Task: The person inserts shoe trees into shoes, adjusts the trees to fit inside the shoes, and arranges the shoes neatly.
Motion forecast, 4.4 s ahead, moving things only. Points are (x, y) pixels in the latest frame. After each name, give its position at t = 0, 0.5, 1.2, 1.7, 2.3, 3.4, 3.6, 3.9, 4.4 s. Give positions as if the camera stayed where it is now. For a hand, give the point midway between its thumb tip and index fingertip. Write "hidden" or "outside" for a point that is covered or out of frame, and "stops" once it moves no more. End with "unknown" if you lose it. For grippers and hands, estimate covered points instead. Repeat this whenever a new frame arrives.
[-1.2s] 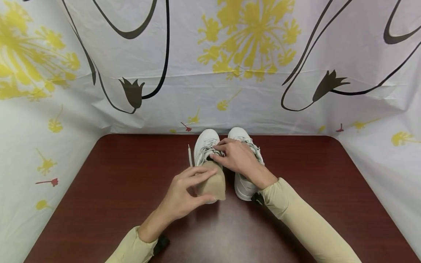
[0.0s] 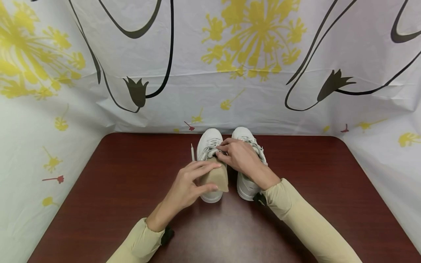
tan cardboard shoe tree: (215, 175) (215, 175) (216, 173) (217, 173) (216, 169) (214, 167) stops
left hand: (224, 177) (219, 178) (220, 176) (221, 176) (217, 170) (216, 168) stops

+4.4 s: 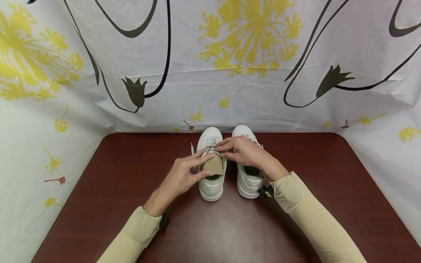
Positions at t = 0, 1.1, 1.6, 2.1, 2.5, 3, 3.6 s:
left hand: (216, 164) (214, 163) (214, 162) (213, 162) (213, 161) (212, 153) (211, 154)

